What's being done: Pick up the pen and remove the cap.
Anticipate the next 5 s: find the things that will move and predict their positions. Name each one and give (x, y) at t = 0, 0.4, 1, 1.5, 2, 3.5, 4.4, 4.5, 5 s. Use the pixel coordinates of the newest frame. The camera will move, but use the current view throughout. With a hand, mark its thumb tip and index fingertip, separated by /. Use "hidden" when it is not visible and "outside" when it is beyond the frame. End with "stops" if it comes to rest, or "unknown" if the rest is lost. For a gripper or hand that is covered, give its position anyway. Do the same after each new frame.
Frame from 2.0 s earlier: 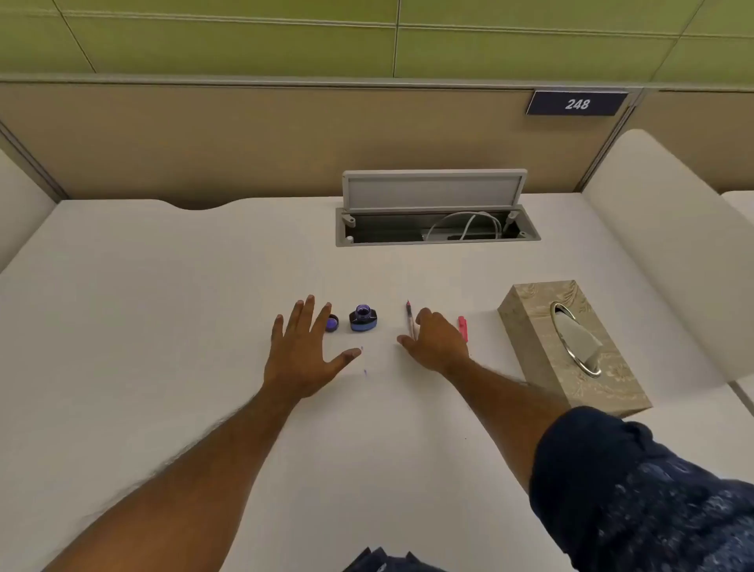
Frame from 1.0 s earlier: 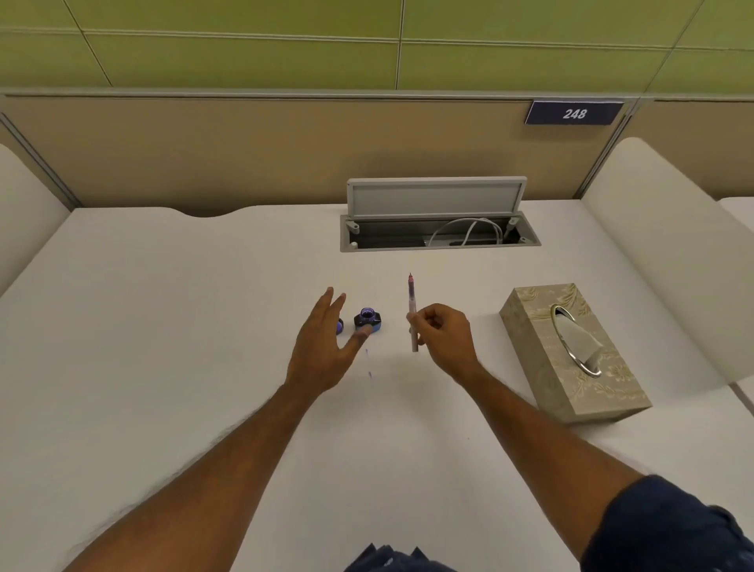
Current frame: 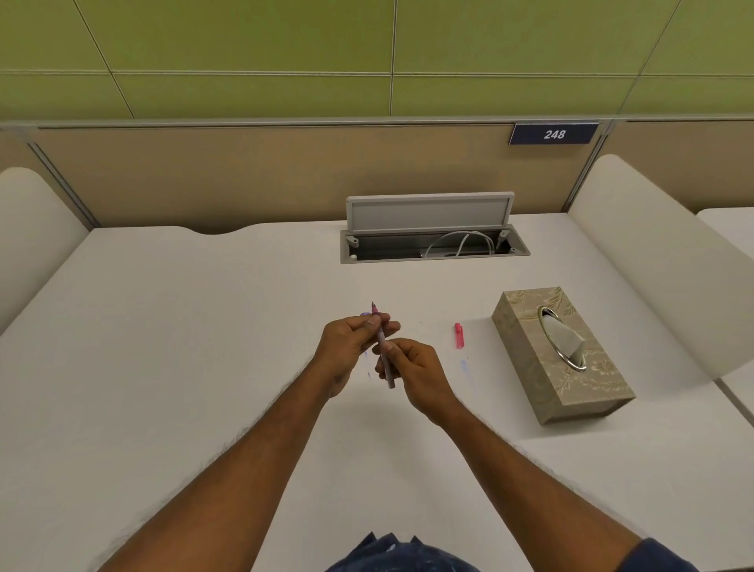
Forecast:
pale pink pen barrel: (389, 369) (394, 366) (397, 362) (396, 357) (396, 360) (396, 368) (398, 376) (400, 379) (416, 397)
left hand: (374, 319)/(389, 320) (378, 316)/(390, 321) (382, 312)/(391, 310) (383, 310)/(393, 311) (383, 310)/(392, 310) (381, 310)/(390, 309) (373, 303)/(382, 303) stops
right hand: (387, 341)/(374, 358) (385, 342)/(380, 354) (390, 331)/(379, 340) (392, 331)/(377, 338) (385, 333)/(378, 335) (387, 337)/(376, 339) (381, 351)/(383, 346) (383, 357)/(386, 351) (404, 370)/(401, 370)

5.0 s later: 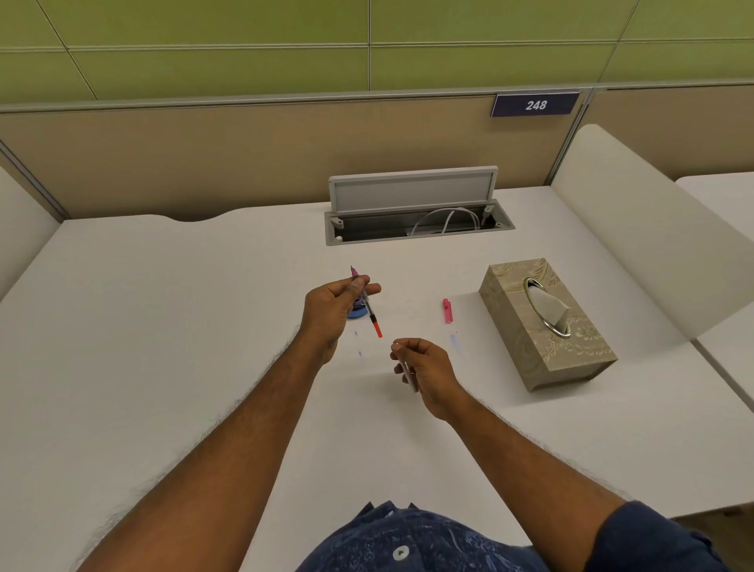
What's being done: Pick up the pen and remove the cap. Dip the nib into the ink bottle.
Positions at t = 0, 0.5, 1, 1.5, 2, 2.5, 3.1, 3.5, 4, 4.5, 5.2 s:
fountain pen with red converter knob: (366, 303) (367, 308) (363, 309) (358, 303) (356, 302) (357, 302) (357, 301) (359, 302) (365, 306) (368, 307) (378, 288)
pale pink pen barrel: (408, 372) (413, 333) (408, 313) (411, 307) (409, 308) (403, 308) stops
left hand: (359, 280)/(369, 281) (359, 286)/(368, 288) (357, 287)/(366, 291) (353, 282)/(361, 286) (351, 282)/(360, 284) (353, 281)/(361, 286) (354, 280)/(362, 284) (353, 281)/(362, 284) (358, 288)/(366, 292) (359, 293)/(368, 299) (336, 278)/(335, 276)
right hand: (394, 346)/(392, 346) (412, 337)/(414, 332) (409, 314)/(411, 318) (410, 306)/(415, 313) (406, 306)/(413, 313) (401, 306)/(412, 311) (399, 305)/(411, 309) (388, 300)/(384, 306) (377, 329)/(376, 323) (388, 323)/(382, 322) (400, 293)/(396, 296)

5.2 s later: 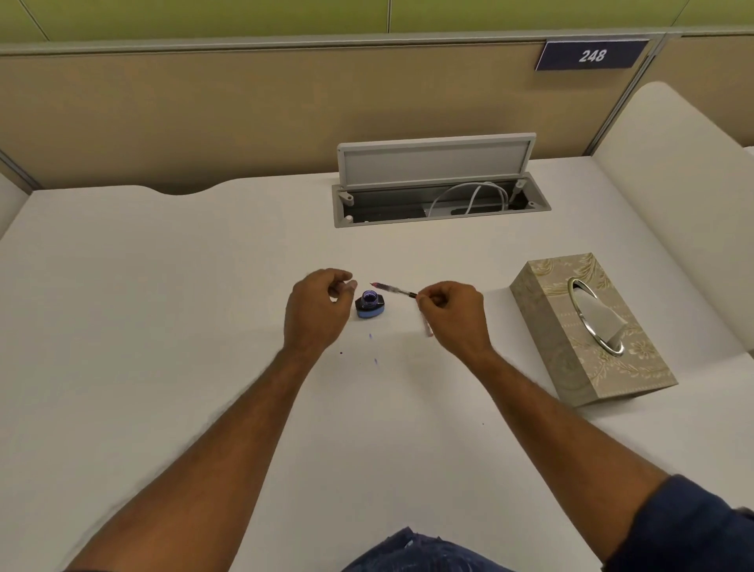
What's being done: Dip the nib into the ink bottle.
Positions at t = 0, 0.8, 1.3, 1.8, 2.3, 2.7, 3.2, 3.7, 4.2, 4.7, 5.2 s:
fountain pen with red converter knob: (399, 291) (376, 286) (371, 285) stops
left hand: (350, 280)/(348, 277) (376, 292)/(372, 281) (369, 287)/(366, 282) (369, 285)/(365, 286) stops
right hand: (425, 298)/(420, 301) (381, 270)/(377, 269) (369, 267)/(373, 260) (371, 262)/(375, 262) (374, 264)/(372, 262) (367, 259)/(378, 260) (372, 264)/(372, 263) (361, 259)/(379, 261) (370, 263)/(373, 261) (371, 270)/(371, 265) (366, 263)/(374, 261)

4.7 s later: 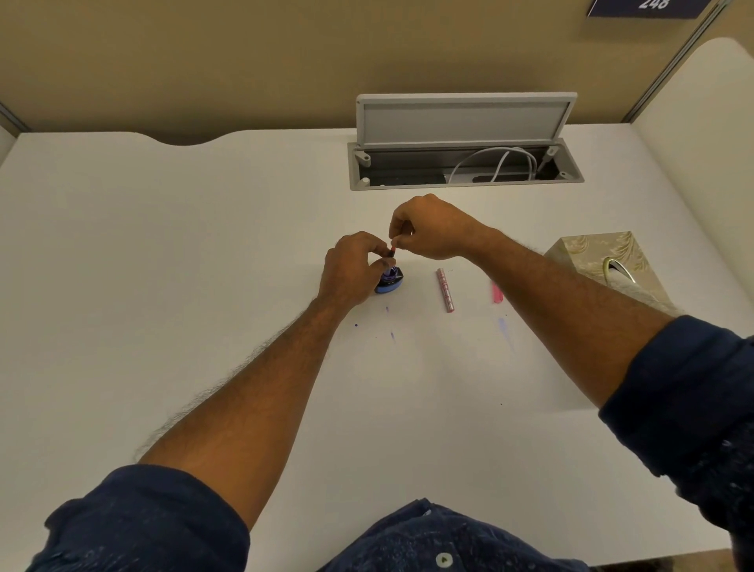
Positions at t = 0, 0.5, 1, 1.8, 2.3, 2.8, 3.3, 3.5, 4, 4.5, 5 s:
right hand: (394, 239)/(393, 233) (388, 230)/(396, 229) (386, 227)/(402, 229) (387, 231)/(401, 233) (395, 235)/(397, 232) (389, 235)/(398, 232) (388, 233)/(408, 239) (391, 236)/(402, 235) (394, 231)/(402, 230) (393, 231)/(402, 230) (392, 239)/(401, 239)

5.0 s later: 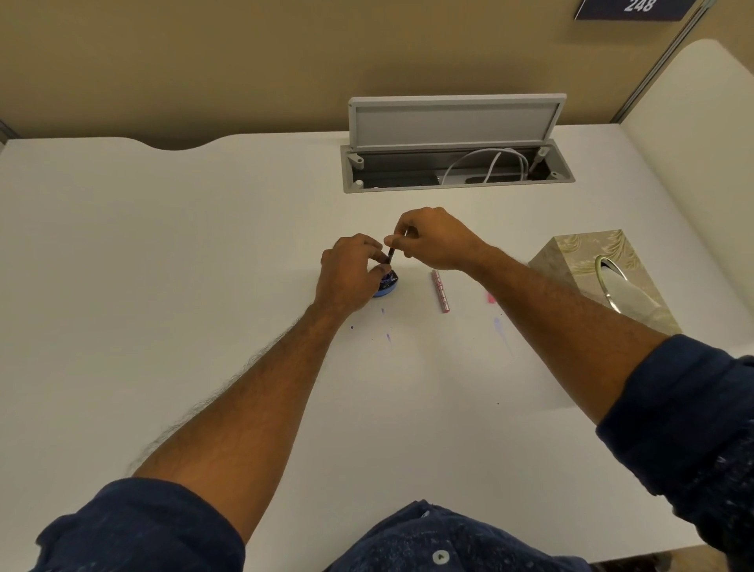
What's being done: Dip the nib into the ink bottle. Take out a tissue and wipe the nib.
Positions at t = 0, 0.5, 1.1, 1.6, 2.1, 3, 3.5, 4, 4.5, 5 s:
fountain pen with red converter knob: (390, 256) (391, 260) (400, 262) (407, 267) (415, 270) (421, 268) (434, 266) (452, 282) (468, 292) (489, 288)
left hand: (385, 264)/(383, 258) (388, 264)/(385, 260) (388, 290)/(371, 250) (390, 290)/(367, 250) (396, 288)/(367, 246) (409, 296)/(358, 240) (435, 293)/(424, 296) (458, 285)/(460, 287) (469, 288)/(467, 286) (490, 282)/(484, 278)
right hand: (386, 240)/(395, 241) (396, 255)/(394, 251) (409, 255)/(405, 254) (420, 266)/(419, 261) (430, 270)/(428, 265) (441, 279)/(438, 273) (449, 283)/(444, 283) (461, 306)/(450, 305) (561, 311)/(563, 309) (621, 295)/(654, 291)

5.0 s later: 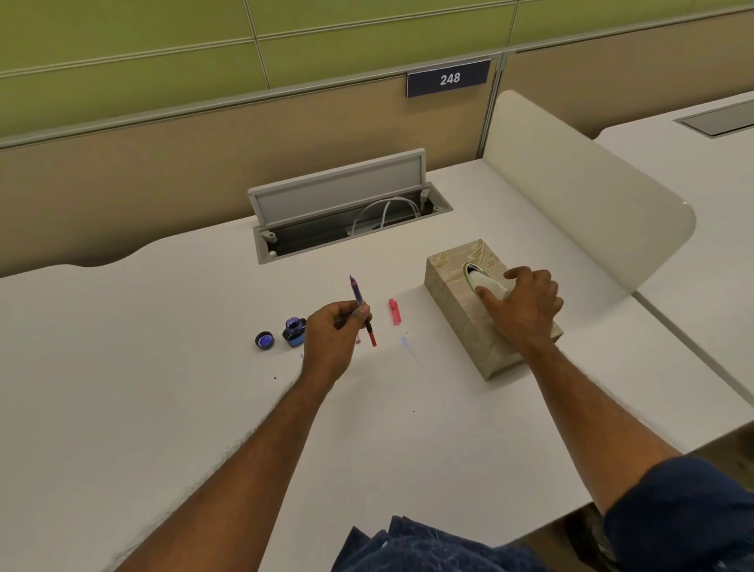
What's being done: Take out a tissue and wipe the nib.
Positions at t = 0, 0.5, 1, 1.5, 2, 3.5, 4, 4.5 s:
fountain pen with red converter knob: (363, 310) (365, 311) (372, 321) (360, 332) (353, 335) (351, 340) (349, 334) (347, 335)
white tissue: (491, 284) (495, 265) (413, 280) (356, 301) (348, 302) (348, 299) stops
left hand: (359, 305)/(360, 303) (361, 306)/(360, 304) (372, 317)/(373, 312) (356, 326)/(362, 326) (349, 329)/(355, 332) (351, 329)/(355, 337) (343, 326)/(354, 336) (346, 327)/(346, 327)
right hand: (480, 289)/(508, 280) (504, 275)/(508, 279) (419, 277)/(422, 272) (383, 284)/(371, 282) (387, 296)/(365, 295) (374, 298)/(358, 289) (374, 298)/(358, 286) (378, 303)/(358, 290)

